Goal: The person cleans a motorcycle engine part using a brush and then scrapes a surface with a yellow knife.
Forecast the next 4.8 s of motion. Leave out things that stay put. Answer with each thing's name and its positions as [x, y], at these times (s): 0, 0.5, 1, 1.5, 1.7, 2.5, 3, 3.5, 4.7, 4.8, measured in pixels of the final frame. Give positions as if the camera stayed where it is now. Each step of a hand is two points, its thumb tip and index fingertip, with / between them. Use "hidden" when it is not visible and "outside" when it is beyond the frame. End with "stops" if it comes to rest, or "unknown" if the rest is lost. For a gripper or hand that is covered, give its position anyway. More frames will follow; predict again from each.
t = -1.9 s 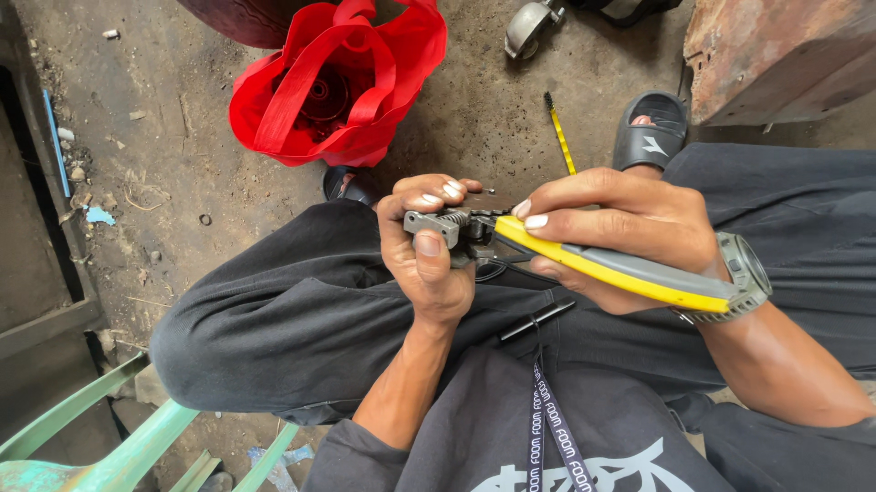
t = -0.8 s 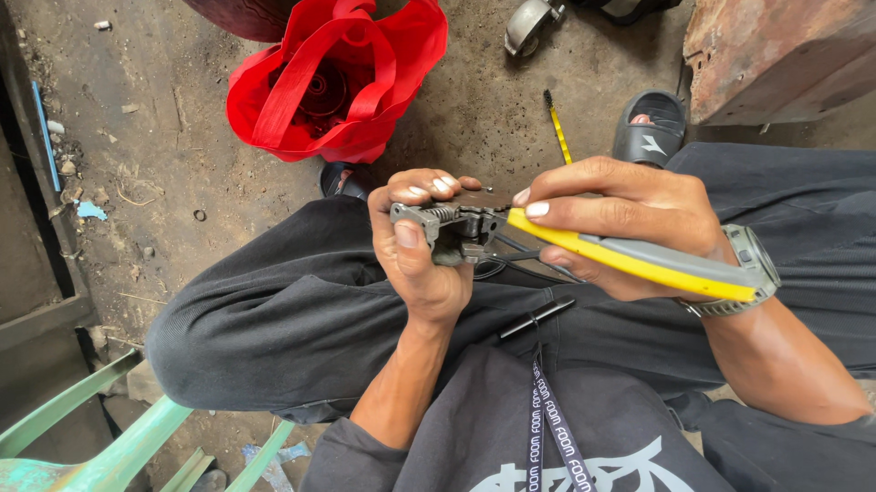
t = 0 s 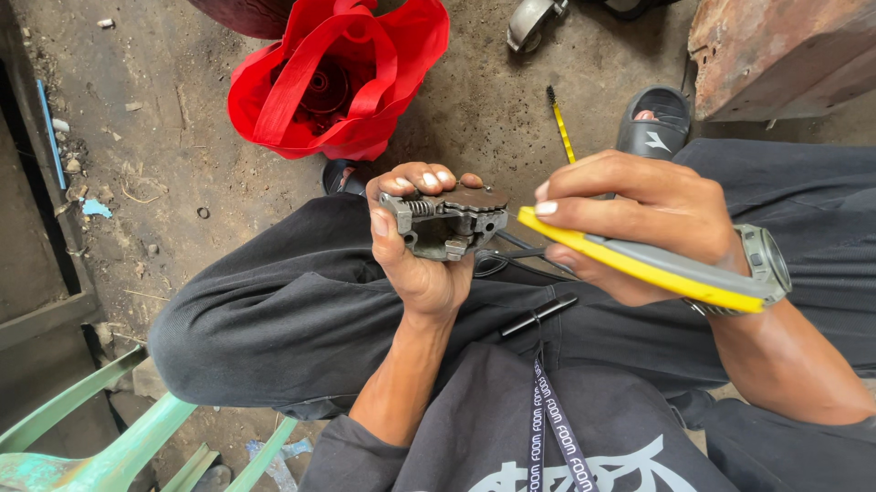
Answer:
gray metal engine part with spring: [443, 224] [445, 221] [446, 221] [485, 211] [477, 213] [481, 220] [483, 215] [497, 217] [473, 217] [470, 217]
yellow and gray utility knife: [641, 261] [623, 272] [612, 278] [624, 242] [628, 231] [622, 220] [628, 206] [634, 220] [652, 228] [651, 230]
left hand: [381, 214]/[406, 196] [384, 211]/[406, 195] [373, 211]/[414, 171] [427, 201]/[457, 189] [433, 207]/[460, 186] [446, 211]/[469, 191] [454, 201]/[471, 186] [466, 197]/[481, 186] [411, 199]/[444, 183] [408, 202]/[441, 185]
right hand: [549, 245]/[542, 218] [533, 261]/[540, 228] [528, 259]/[536, 228] [543, 237]/[547, 206] [547, 232]/[552, 206] [541, 228]/[543, 195] [543, 216]/[548, 189] [545, 224]/[551, 195] [558, 220]/[567, 195] [559, 225]/[569, 195]

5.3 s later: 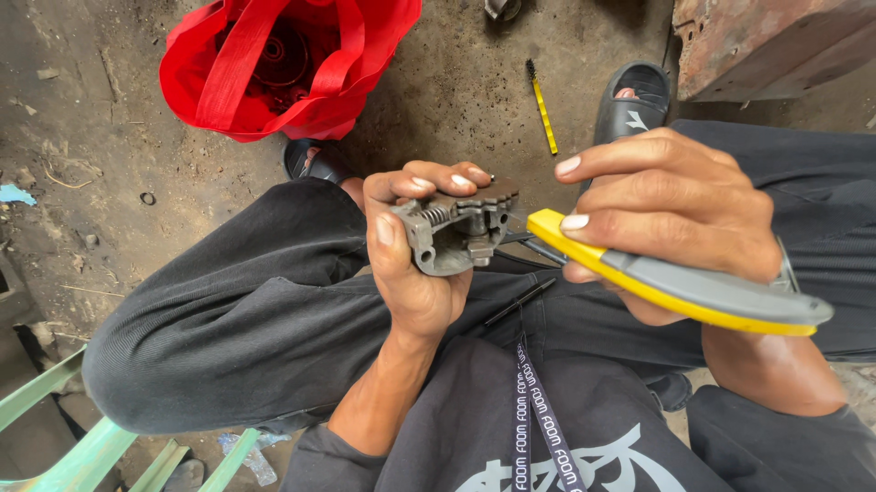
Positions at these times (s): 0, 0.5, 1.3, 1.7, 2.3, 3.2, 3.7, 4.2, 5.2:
gray metal engine part with spring: [457, 230] [452, 253] [465, 243] [467, 242] [470, 241] [465, 244] [473, 243] [469, 236] [443, 202]
yellow and gray utility knife: [677, 284] [661, 277] [649, 300] [642, 288] [640, 279] [633, 278] [623, 282] [627, 287] [737, 196]
left hand: [386, 224]/[422, 200] [390, 248]/[425, 220] [412, 240]/[443, 212] [421, 230]/[446, 207] [425, 230]/[450, 207] [419, 231]/[445, 205] [438, 236]/[454, 206] [409, 220]/[436, 195] [486, 182]/[436, 163]
right hand: [571, 258]/[572, 229] [561, 249]/[566, 225] [556, 284]/[552, 242] [536, 270]/[552, 242] [538, 267]/[544, 238] [587, 301]/[549, 234] [541, 272]/[543, 237] [540, 270]/[555, 239] [647, 173]/[670, 134]

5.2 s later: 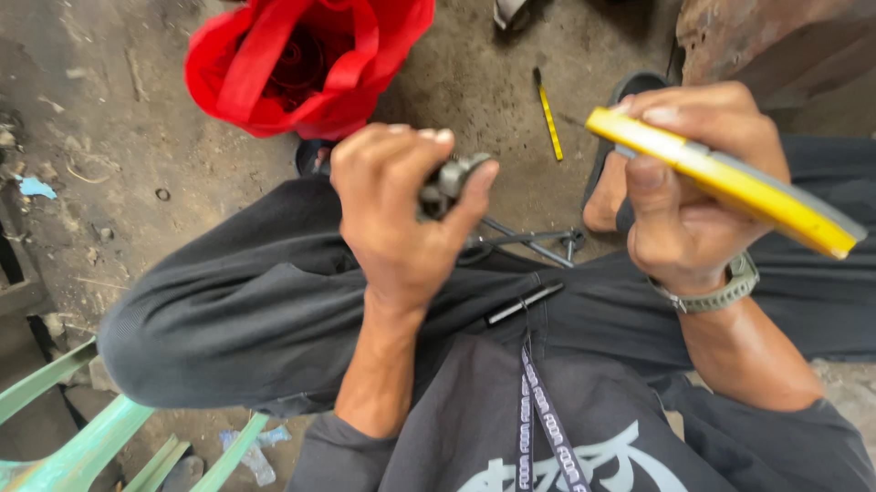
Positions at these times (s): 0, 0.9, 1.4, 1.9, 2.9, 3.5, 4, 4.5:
gray metal engine part with spring: [449, 184] [458, 222] [459, 223] [456, 223] [479, 223] [487, 226] [487, 223] [483, 210]
yellow and gray utility knife: [725, 176] [662, 290] [683, 281] [677, 275] [643, 262] [643, 269] [650, 253] [667, 243]
left hand: [490, 167]/[443, 147] [371, 212]/[426, 187] [384, 223]/[429, 190] [370, 213]/[426, 188] [414, 200]/[456, 184] [426, 207]/[466, 186] [412, 194]/[463, 176] [400, 184]/[463, 165]
right hand: [641, 155]/[664, 120] [568, 258]/[587, 232] [590, 264]/[597, 225] [588, 259]/[594, 221] [560, 252]/[566, 220] [554, 256]/[563, 222] [592, 254]/[574, 214] [584, 230]/[584, 198]

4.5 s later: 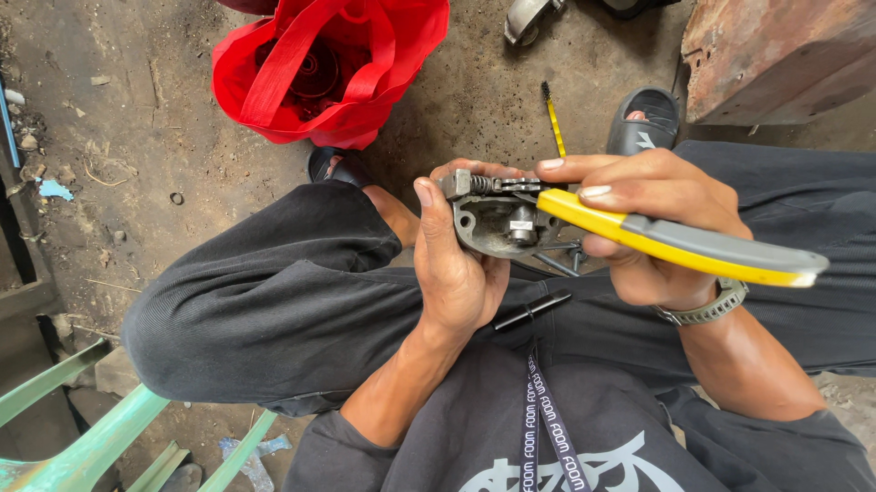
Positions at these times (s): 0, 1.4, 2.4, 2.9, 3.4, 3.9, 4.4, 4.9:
gray metal engine part with spring: [497, 213] [497, 197] [489, 199] [494, 202] [501, 205] [492, 211] [494, 205] [518, 208]
yellow and gray utility knife: [679, 243] [693, 260] [621, 274] [635, 289] [639, 267] [683, 253] [690, 284] [659, 228]
left hand: [418, 187]/[479, 170] [438, 160]/[498, 142] [437, 193]/[469, 156] [440, 206]/[473, 159] [450, 203]/[483, 161] [420, 180]/[503, 152] [426, 181]/[493, 147] [473, 159]/[520, 161]
right hand: [598, 231]/[598, 201] [607, 227]/[638, 205] [557, 247]/[582, 218] [581, 262]/[603, 230] [574, 240]/[596, 213] [621, 234]/[638, 197] [611, 249]/[630, 228] [569, 195]/[581, 194]

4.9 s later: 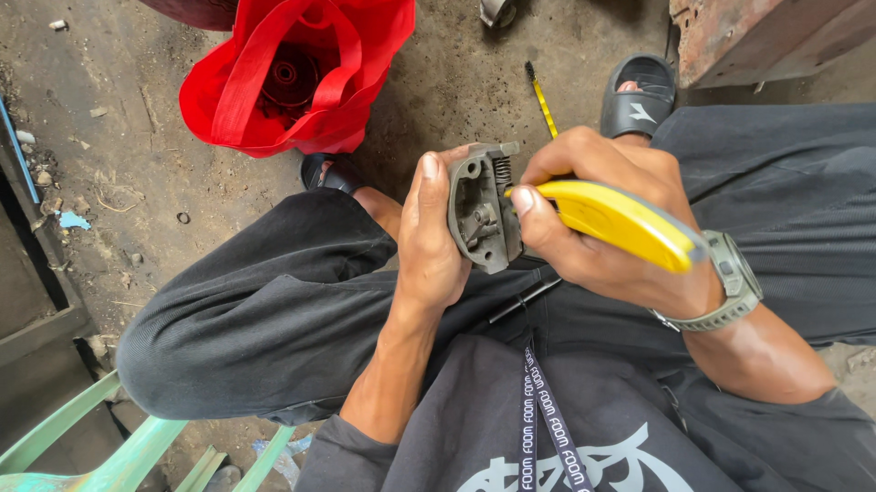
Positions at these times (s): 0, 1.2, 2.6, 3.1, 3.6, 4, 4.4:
gray metal engine part with spring: [482, 206] [482, 207] [460, 194] [456, 193] [456, 192] [436, 189] [453, 208]
yellow and gray utility knife: [616, 219] [603, 210] [606, 227] [601, 234] [598, 229] [692, 234] [691, 230]
left hand: [427, 162]/[483, 156] [423, 159]/[492, 165] [394, 155]/[463, 152] [385, 158]/[454, 143] [386, 163]/[448, 143] [368, 155]/[429, 133] [393, 158]/[449, 150]
right hand: [521, 192]/[535, 189] [519, 185]/[545, 193] [510, 206]/[521, 198] [510, 214]/[519, 212] [506, 211]/[516, 211] [581, 207]/[581, 211] [587, 200]/[589, 186]

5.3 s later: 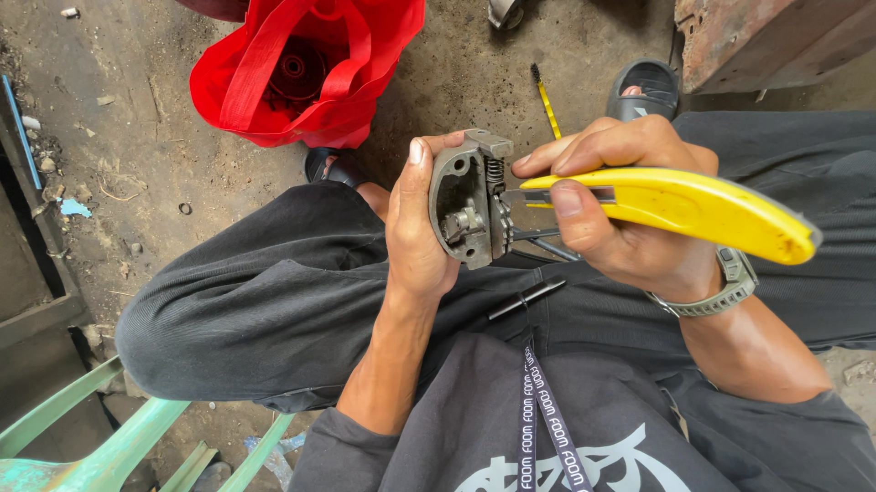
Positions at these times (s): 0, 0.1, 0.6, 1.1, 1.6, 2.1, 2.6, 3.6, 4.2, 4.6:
yellow and gray utility knife: [673, 204] [660, 213] [693, 205] [671, 212] [663, 216] [669, 214] [659, 217] [612, 221] [609, 229] [608, 221]
left hand: [413, 150]/[465, 141] [417, 149]/[466, 143] [419, 147]/[473, 142] [421, 149]/[471, 144] [425, 149]/[475, 146] [424, 148]/[473, 143] [423, 153]/[469, 149] [419, 159]/[470, 140] [419, 164]/[468, 146] [423, 165]/[467, 161]
right hand: [558, 183]/[570, 168] [548, 189]/[562, 171] [565, 183]/[582, 173] [553, 185]/[567, 178] [548, 184]/[563, 189] [551, 188]/[565, 200] [551, 183]/[559, 170] [536, 186]/[539, 162] [534, 189]/[533, 168] [530, 184]/[530, 165]

